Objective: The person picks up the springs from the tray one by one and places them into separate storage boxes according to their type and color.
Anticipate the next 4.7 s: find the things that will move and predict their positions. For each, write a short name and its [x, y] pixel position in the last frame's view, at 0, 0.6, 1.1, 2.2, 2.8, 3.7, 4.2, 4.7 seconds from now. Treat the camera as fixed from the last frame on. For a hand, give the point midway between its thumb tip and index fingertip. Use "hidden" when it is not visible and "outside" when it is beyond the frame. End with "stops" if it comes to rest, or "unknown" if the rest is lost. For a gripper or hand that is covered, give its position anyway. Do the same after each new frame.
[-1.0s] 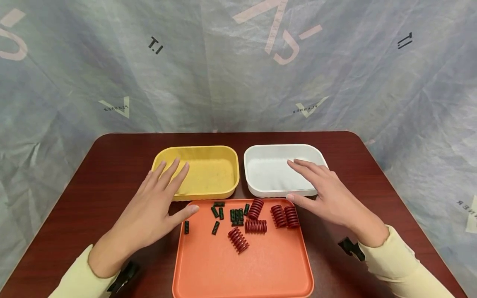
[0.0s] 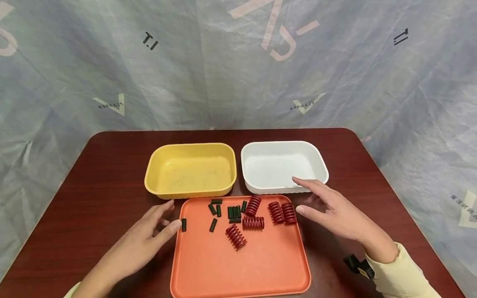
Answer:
large red coil spring: [289, 214] [289, 214] [289, 214] [289, 214] [289, 214] [290, 213] [293, 209] [295, 195]
left hand: [178, 209] [182, 218] stops
right hand: [297, 194] [299, 197] [301, 203] [296, 209] [292, 212] [290, 213] [293, 207] [297, 195]

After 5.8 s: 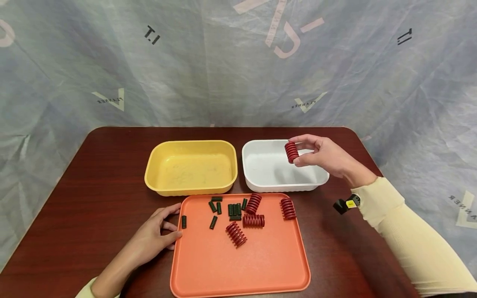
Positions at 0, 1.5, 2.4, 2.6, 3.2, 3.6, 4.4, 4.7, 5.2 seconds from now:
large red coil spring: [292, 152] [280, 165] [280, 163] [280, 163] [276, 160] [276, 161] [251, 162] stops
right hand: [292, 153] [280, 164] [280, 163] [280, 163] [276, 161] [276, 162] [277, 156] [280, 164] [291, 186]

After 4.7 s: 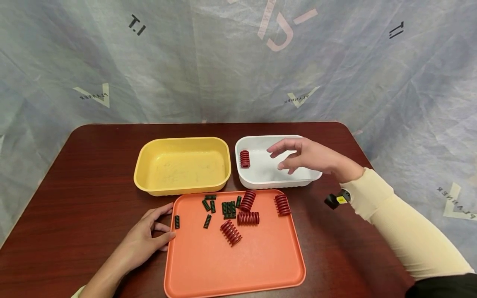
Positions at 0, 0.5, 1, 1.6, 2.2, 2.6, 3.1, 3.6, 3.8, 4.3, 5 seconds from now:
large red coil spring: [282, 205] [282, 205] [282, 205] [282, 205] [282, 205] [283, 206] [287, 192] [287, 165] [285, 159] [279, 150] [269, 150]
right hand: [275, 160] [286, 183] [290, 201] [280, 205] [281, 204] [284, 204] [289, 191] [291, 164] [289, 157] [282, 148] [271, 148]

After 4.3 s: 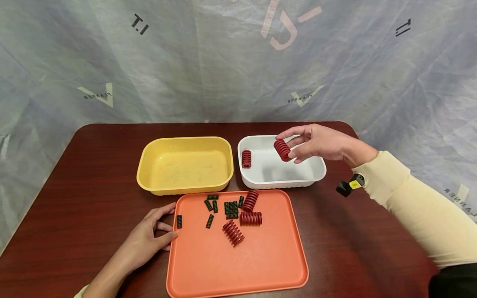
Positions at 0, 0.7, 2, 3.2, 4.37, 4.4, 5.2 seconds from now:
large red coil spring: [282, 150] [273, 150] [256, 163] stops
large red coil spring: [250, 201] [250, 201] [250, 201] [250, 201] [250, 203] [250, 203] [261, 209]
right hand: [286, 147] [274, 148] [274, 157] [271, 168] [262, 203] [261, 204] [269, 208]

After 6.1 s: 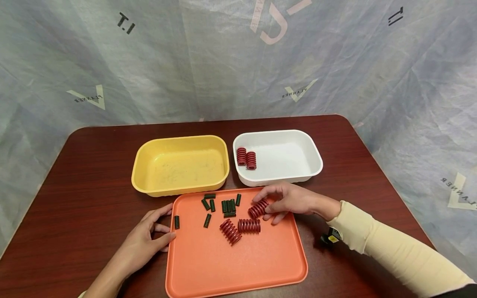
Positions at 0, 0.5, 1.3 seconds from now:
large red coil spring: [258, 209] [261, 207] [271, 187]
right hand: [261, 207] [263, 204] [273, 184]

